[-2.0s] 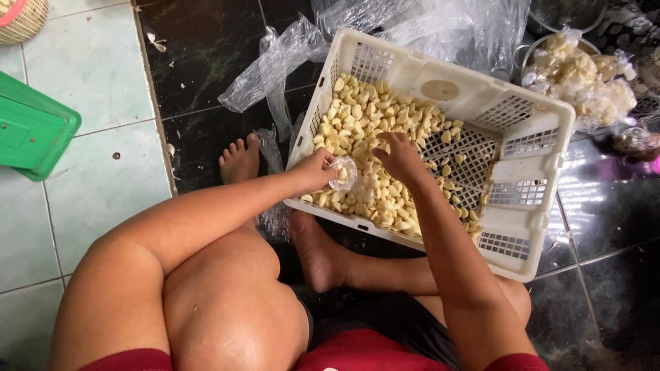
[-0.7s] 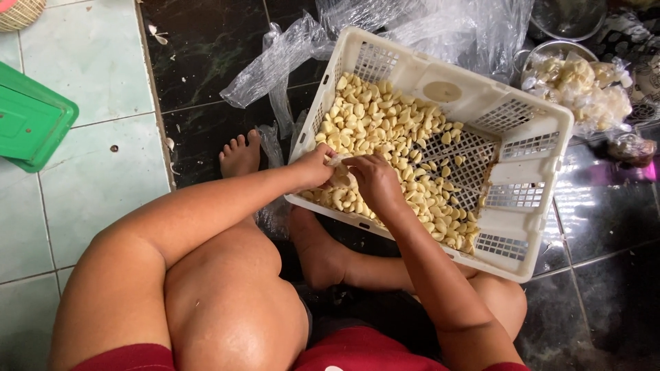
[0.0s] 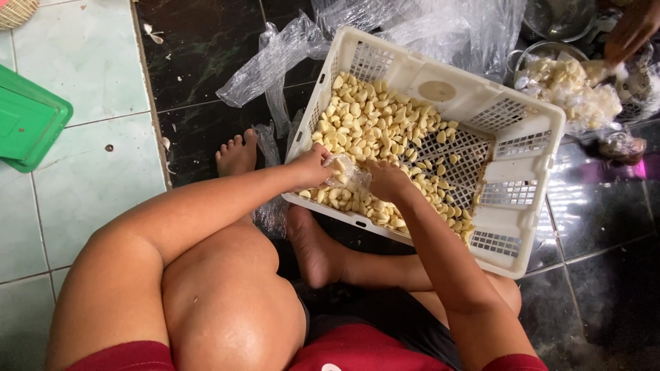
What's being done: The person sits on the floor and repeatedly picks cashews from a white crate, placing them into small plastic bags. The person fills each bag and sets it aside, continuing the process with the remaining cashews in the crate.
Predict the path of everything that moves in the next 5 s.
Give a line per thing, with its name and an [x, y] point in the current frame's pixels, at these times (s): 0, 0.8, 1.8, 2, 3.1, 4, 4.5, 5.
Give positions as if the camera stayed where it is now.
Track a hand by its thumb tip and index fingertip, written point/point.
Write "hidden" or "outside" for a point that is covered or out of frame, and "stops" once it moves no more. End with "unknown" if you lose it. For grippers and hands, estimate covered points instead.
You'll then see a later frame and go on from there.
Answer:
small clear plastic bag of cashews: [345, 173] [336, 175] [342, 176] [342, 177] [404, 118] [373, 164] [376, 179] [367, 108]
left hand: [327, 172]/[326, 161] [326, 180]/[327, 164] [343, 170]/[332, 166] [344, 172]/[332, 169] [395, 152]/[393, 95] [369, 201]/[364, 163] [343, 114]/[361, 160] [347, 150]/[369, 152]
right hand: [363, 181]/[363, 164] [349, 174]/[327, 160] [344, 181]/[353, 168] [342, 183]/[353, 178] [373, 146]/[373, 111] [398, 126]/[398, 116] [341, 152]/[339, 154] [367, 162]/[358, 165]

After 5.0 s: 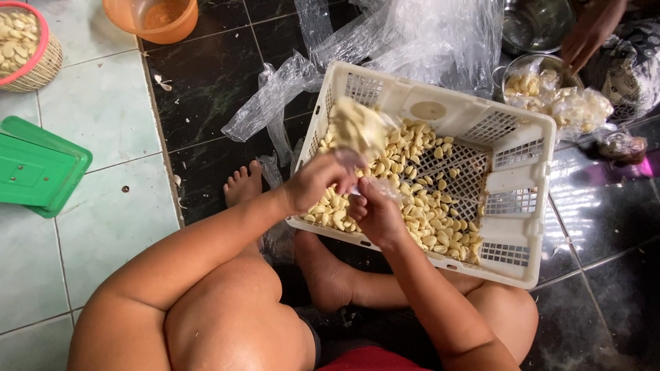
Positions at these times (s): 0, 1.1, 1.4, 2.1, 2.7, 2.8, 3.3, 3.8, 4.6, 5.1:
small clear plastic bag of cashews: [360, 131] [361, 203] [359, 205] [371, 194] [480, 157] [511, 142] [526, 80] hidden hidden hidden
small clear plastic bag: [270, 98] [270, 98] [270, 98] [270, 98] [270, 98] [270, 98] [270, 98] [293, 89] [333, 117] [361, 151]
left hand: [344, 171]/[364, 171] [364, 182]/[364, 132] [369, 196]/[383, 151] [367, 187]/[389, 154] [242, 150]/[234, 122] [230, 175]/[224, 160] [233, 157]/[238, 137] [301, 105]/[292, 77] [316, 125]/[316, 125] [361, 168]/[355, 134]
right hand: [365, 181]/[356, 185] [364, 195]/[375, 171] [362, 193]/[401, 143] [375, 189]/[380, 179] [511, 142]/[530, 132] [545, 123]/[568, 113] [566, 88]/[575, 84] [386, 145]/[389, 134] [363, 143]/[366, 137] [390, 161]/[393, 140]

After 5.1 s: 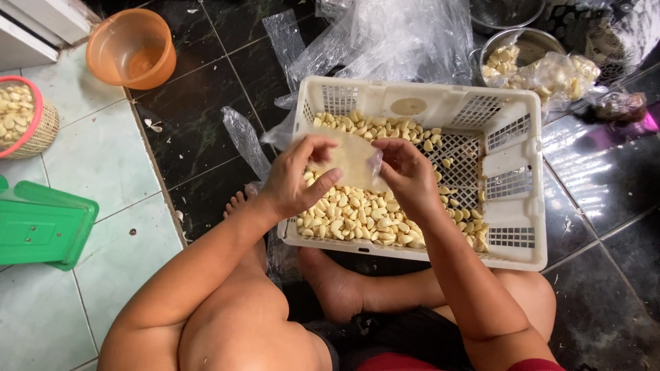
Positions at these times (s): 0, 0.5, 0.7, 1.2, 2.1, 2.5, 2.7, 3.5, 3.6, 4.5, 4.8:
small clear plastic bag: [345, 160] [364, 161] [388, 134] [360, 154] [355, 190] [357, 197] [343, 186] [338, 192] [341, 190] [334, 190] [339, 192]
left hand: [345, 178]/[335, 145] [356, 178]/[349, 187] [356, 191]/[354, 196] [354, 197]/[351, 198] [343, 209]/[350, 184] [346, 198]/[345, 189] [328, 181]/[328, 175] [327, 192]/[334, 190] [332, 192]/[338, 185] [338, 203]/[337, 184] [339, 206]/[343, 184]
right hand: [375, 165]/[375, 143] [363, 196]/[372, 165] [381, 182]/[381, 177] [368, 195]/[371, 192] [371, 200]/[363, 172] [358, 197]/[354, 162] [375, 165]/[384, 150] [369, 187]/[365, 175] [371, 183]/[364, 170] [341, 194]/[329, 193] [344, 192]/[341, 182]

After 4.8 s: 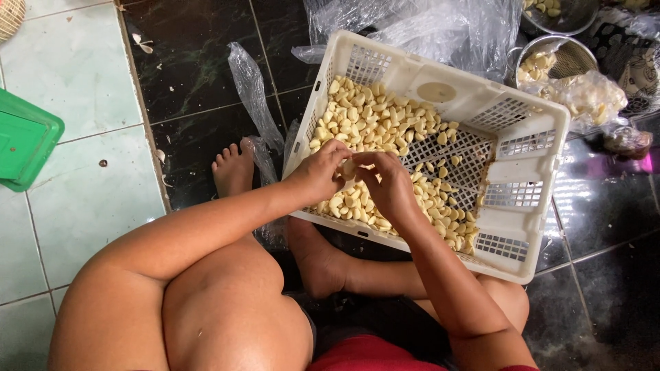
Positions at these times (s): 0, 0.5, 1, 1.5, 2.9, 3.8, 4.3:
left hand: [343, 184]/[352, 161] [339, 189]/[355, 172] [341, 181]/[356, 166] [339, 188]/[353, 169] [343, 168]/[339, 150] [347, 167]/[347, 161] [342, 162]/[343, 155]
right hand: [356, 171]/[355, 160] [343, 179]/[362, 162] [347, 180]/[365, 163] [360, 176]/[371, 165] [371, 189]/[378, 175] [366, 176]/[352, 167] [381, 153]/[370, 141]

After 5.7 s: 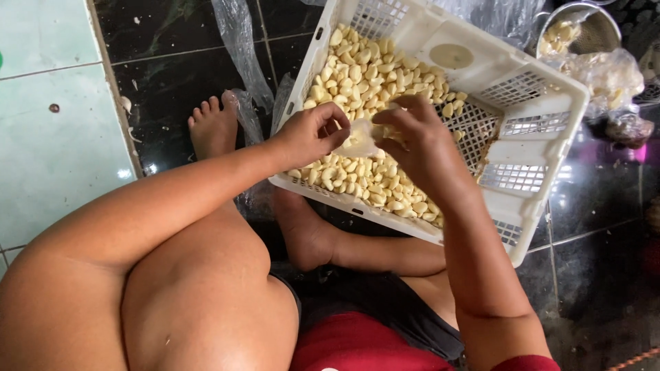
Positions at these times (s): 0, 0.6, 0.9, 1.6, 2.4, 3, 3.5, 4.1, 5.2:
small clear plastic bag: [358, 139] [352, 138] [349, 137] [346, 141] [368, 132] [367, 119] [397, 111] [429, 99] [357, 180]
left hand: [347, 134]/[347, 126] [343, 129]/[343, 123] [341, 129]/[342, 121] [336, 127]/[338, 121] [355, 120]/[355, 117] [370, 96]/[374, 75] [307, 144]/[305, 132] [348, 132]/[348, 117] [336, 199]/[385, 145]
right hand: [378, 143]/[372, 122] [360, 149]/[343, 125] [347, 138]/[333, 108] [364, 140]/[378, 94] [390, 123]/[399, 114] [386, 144]/[425, 79] [496, 34]/[501, 30] [395, 91]/[374, 106] [347, 158]/[342, 161]

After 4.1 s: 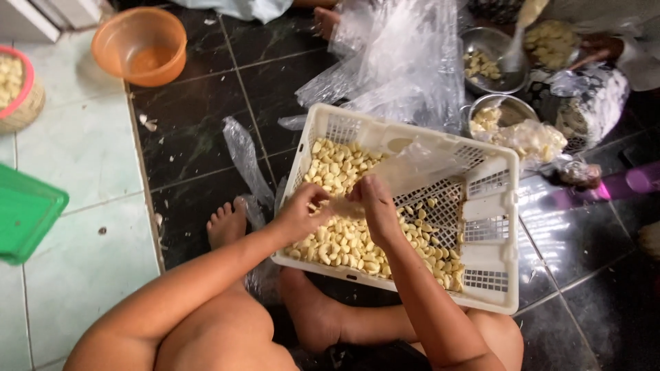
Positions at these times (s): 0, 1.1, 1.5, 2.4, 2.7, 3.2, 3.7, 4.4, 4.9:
small clear plastic bag: [387, 180] [340, 248] [347, 232] [339, 237] [342, 231] [354, 233] [421, 192] hidden hidden
small clear plastic bag: [245, 159] [245, 159] [245, 159] [245, 159] [245, 159] [245, 159] [245, 159] [258, 149] [342, 162]
left hand: [332, 215]/[331, 204] [325, 265]/[355, 217] [329, 232]/[342, 171] [342, 230]/[348, 168] [345, 224]/[362, 179] [345, 229]/[364, 200] [272, 169]/[265, 145] [258, 166]/[258, 153] [329, 208]/[330, 176]
right hand: [358, 179]/[346, 192] [330, 233]/[327, 236] [331, 217]/[335, 225] [339, 226]/[356, 186] [348, 219]/[359, 203] [354, 223]/[350, 212] [437, 170]/[450, 161] [448, 148]/[456, 140] [333, 224]/[356, 187]

